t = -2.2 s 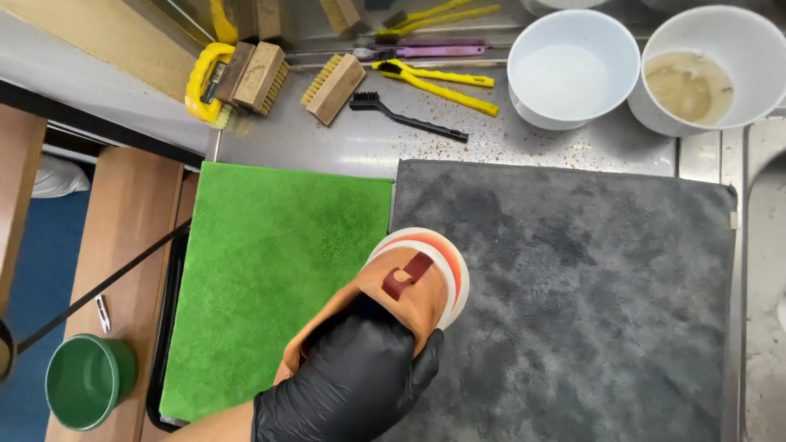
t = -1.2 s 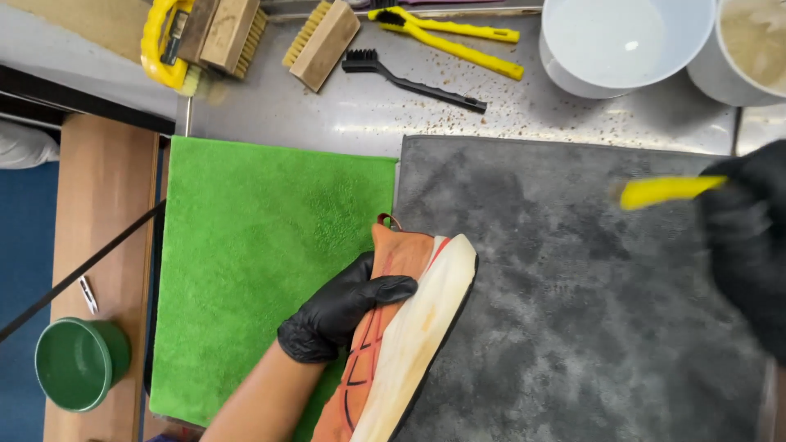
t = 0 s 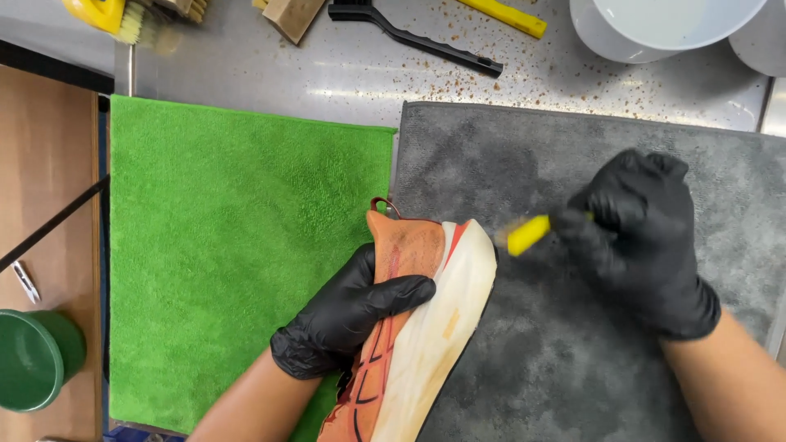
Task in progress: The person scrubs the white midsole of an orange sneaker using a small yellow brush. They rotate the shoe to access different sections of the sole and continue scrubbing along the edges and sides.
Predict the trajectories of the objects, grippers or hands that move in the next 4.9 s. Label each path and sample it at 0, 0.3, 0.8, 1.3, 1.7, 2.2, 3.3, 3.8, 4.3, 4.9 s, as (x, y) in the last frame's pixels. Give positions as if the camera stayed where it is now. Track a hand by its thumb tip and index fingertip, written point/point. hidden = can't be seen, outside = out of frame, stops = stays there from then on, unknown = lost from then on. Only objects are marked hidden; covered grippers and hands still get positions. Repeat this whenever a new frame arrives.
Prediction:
orange sneaker with white midsole: (403, 344) (405, 345) (401, 342) (401, 345) (402, 352) (400, 368) (420, 350) (420, 337) stops
small yellow brush with pale bristles: (567, 221) (556, 237) (538, 276) (563, 222) (546, 287) (572, 315) hidden (561, 302) (522, 356) (577, 267)
left hand: (428, 291)/(444, 259) (429, 291)/(443, 260) (429, 289)/(440, 257) (428, 289)/(442, 259) (427, 286)/(441, 253) (432, 290)/(449, 265) (446, 297)/(462, 254) (441, 284)/(446, 228) (442, 283)/(446, 241) (441, 283)/(445, 225)
right hand: (543, 232)/(571, 242) (535, 230)/(554, 243) (513, 279)/(547, 276) (543, 237)/(553, 252) (519, 296)/(548, 293) (520, 332)/(556, 333) unknown

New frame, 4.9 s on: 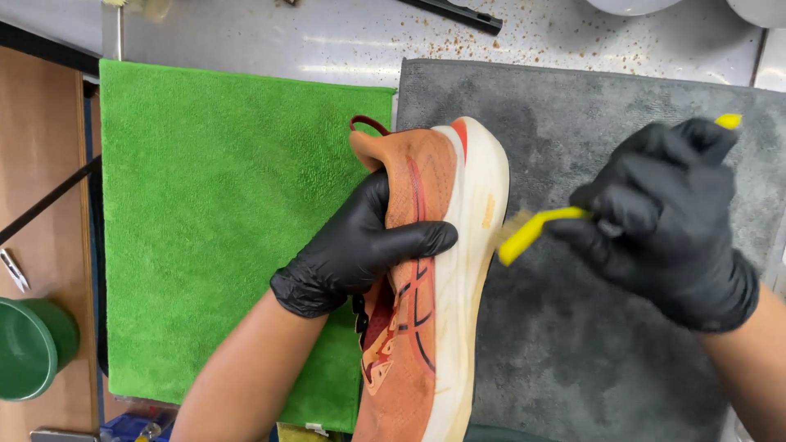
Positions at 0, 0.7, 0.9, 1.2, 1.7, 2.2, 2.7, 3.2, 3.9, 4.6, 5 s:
orange sneaker with white midsole: (427, 289) (425, 292) (428, 290) (428, 290) (421, 290) (418, 287) (414, 274) (395, 280) stops
small yellow brush with pale bristles: (583, 212) (530, 260) (584, 205) (612, 164) (540, 257) (560, 212) outside (720, 124) (542, 178) (546, 173) (513, 230)
left hand: (448, 235)/(449, 181) (448, 234)/(450, 179) (450, 231)/(450, 173) (449, 231)/(449, 174) (444, 228)/(448, 187) (436, 229)/(440, 187) (421, 226)/(421, 177) (413, 224)/(416, 165) (408, 222)/(423, 175) (407, 227)/(424, 184) (409, 226)/(424, 183)
right hand: (557, 225)/(589, 213) (503, 275)/(540, 251) (552, 215)/(590, 204) (569, 169)/(616, 164) (514, 272)/(550, 251) (524, 237)/(557, 234) outside (609, 194)/(648, 164) (514, 222)/(527, 195) (516, 211)/(531, 190) (498, 233)/(530, 207)

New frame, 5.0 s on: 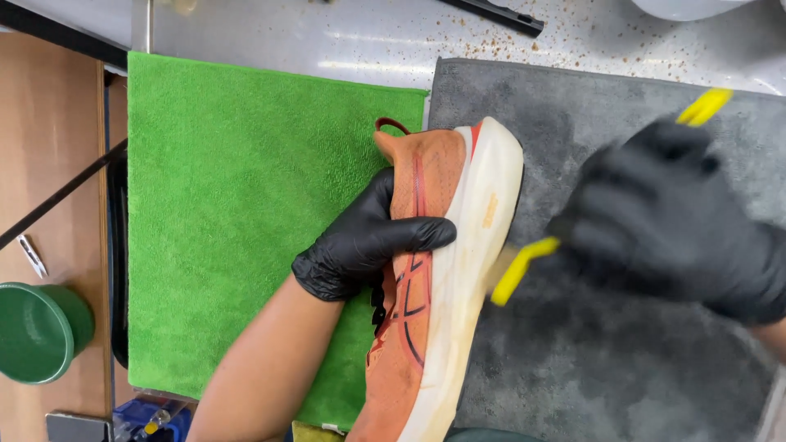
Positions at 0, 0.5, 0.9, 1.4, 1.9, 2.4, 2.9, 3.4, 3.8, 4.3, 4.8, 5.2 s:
orange sneaker with white midsole: (430, 285) (433, 290) (428, 289) (433, 291) (433, 295) (441, 296) (443, 289) (446, 284) (444, 291) (446, 296) stops
small yellow brush with pale bristles: (559, 242) (550, 259) (517, 351) (522, 342) (567, 309) (578, 258) (550, 336) (602, 230) (613, 185) (606, 196) (620, 190) (543, 281)
left hand: (447, 233)/(460, 187) (450, 235)/(461, 186) (451, 236)/(462, 183) (455, 238)/(466, 194) (453, 240)/(464, 184) (459, 239)/(465, 190) (461, 241)/(458, 172) (464, 242)/(466, 180) (464, 242)/(466, 184) (467, 244)/(472, 199) stops
right hand: (543, 244)/(577, 217) (524, 274)/(558, 255) (522, 327)/(529, 306) (517, 339)/(529, 313) (542, 334)/(556, 313) (548, 283)/(571, 273) (532, 330)/(559, 308) (576, 235)/(602, 239) (571, 200)/(622, 196) (576, 214)/(595, 214) (566, 224)/(603, 211) (560, 237)/(575, 236)

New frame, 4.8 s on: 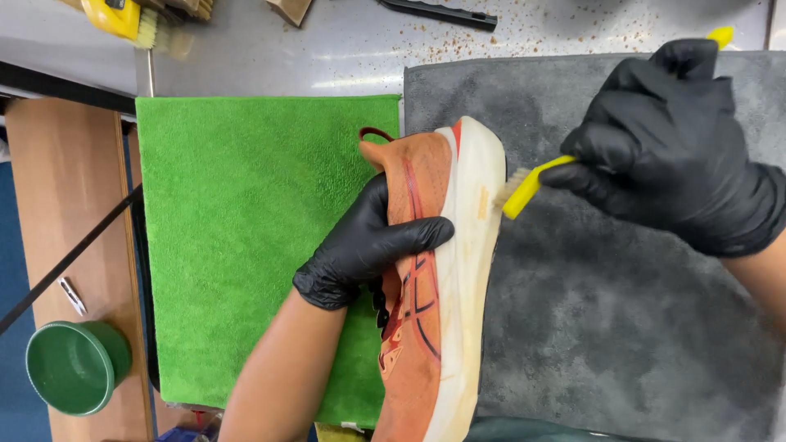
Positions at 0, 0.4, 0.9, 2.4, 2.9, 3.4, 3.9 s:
orange sneaker with white midsole: (431, 282) (427, 282) (425, 279) (96, 399) (197, 341) (171, 289) (37, 424)
small yellow brush with pale bristles: (575, 158) (519, 254) (509, 300) (655, 194) stops
green microfiber towel: (270, 255) (270, 255) (270, 255) (294, 312) (303, 430) (283, 418) (281, 350)
left hand: (444, 227)/(451, 188) (444, 228)/(449, 187) (442, 227)/(447, 186) (147, 369)/(137, 316) (62, 232)/(40, 193) outside outside
right hand: (532, 198)/(567, 181) (530, 211)/(546, 209) (507, 285)/(536, 263) (282, 139)/(283, 125) (178, 322)/(111, 278) (194, 387)/(161, 373) (395, 266)/(377, 228)

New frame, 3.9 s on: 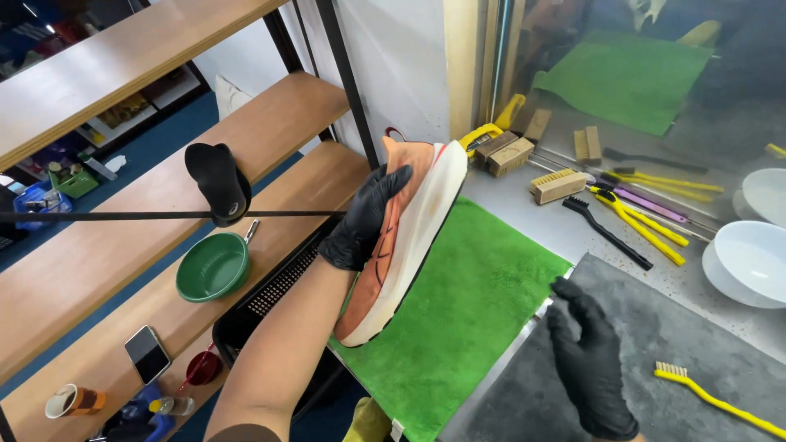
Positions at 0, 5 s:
orange sneaker with white midsole: (399, 239) (445, 309)
small yellow brush with pale bristles: (718, 401) outside
left hand: (410, 172)/(428, 164) (453, 330)/(459, 273)
right hand: (550, 311)/(555, 287) outside

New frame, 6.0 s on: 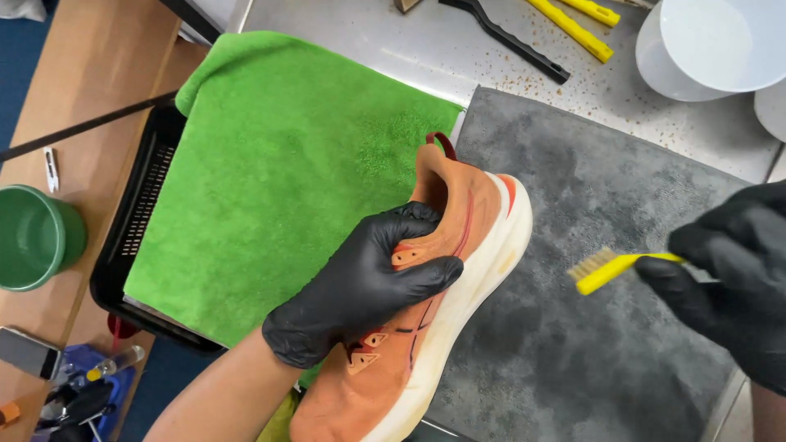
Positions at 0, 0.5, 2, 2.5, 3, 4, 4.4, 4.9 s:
orange sneaker with white midsole: (418, 301) (424, 281) (412, 287) stops
small yellow brush with pale bristles: (669, 257) (602, 222) (560, 305) (557, 319) (562, 283) (576, 257) (584, 267) (577, 261)
left hand: (459, 266)/(460, 247) (466, 259)/(470, 210) (458, 259)/(466, 203) (459, 259)/(466, 206) (460, 262)/(467, 210) (457, 260)/(464, 206) stops
right hand: (622, 254)/(651, 251) (570, 235)/(603, 220) (575, 302)/(599, 273) (603, 293)/(615, 277) (534, 309)/(560, 280) (546, 282)/(580, 261) (566, 289)/(578, 264) (549, 295)/(571, 259)

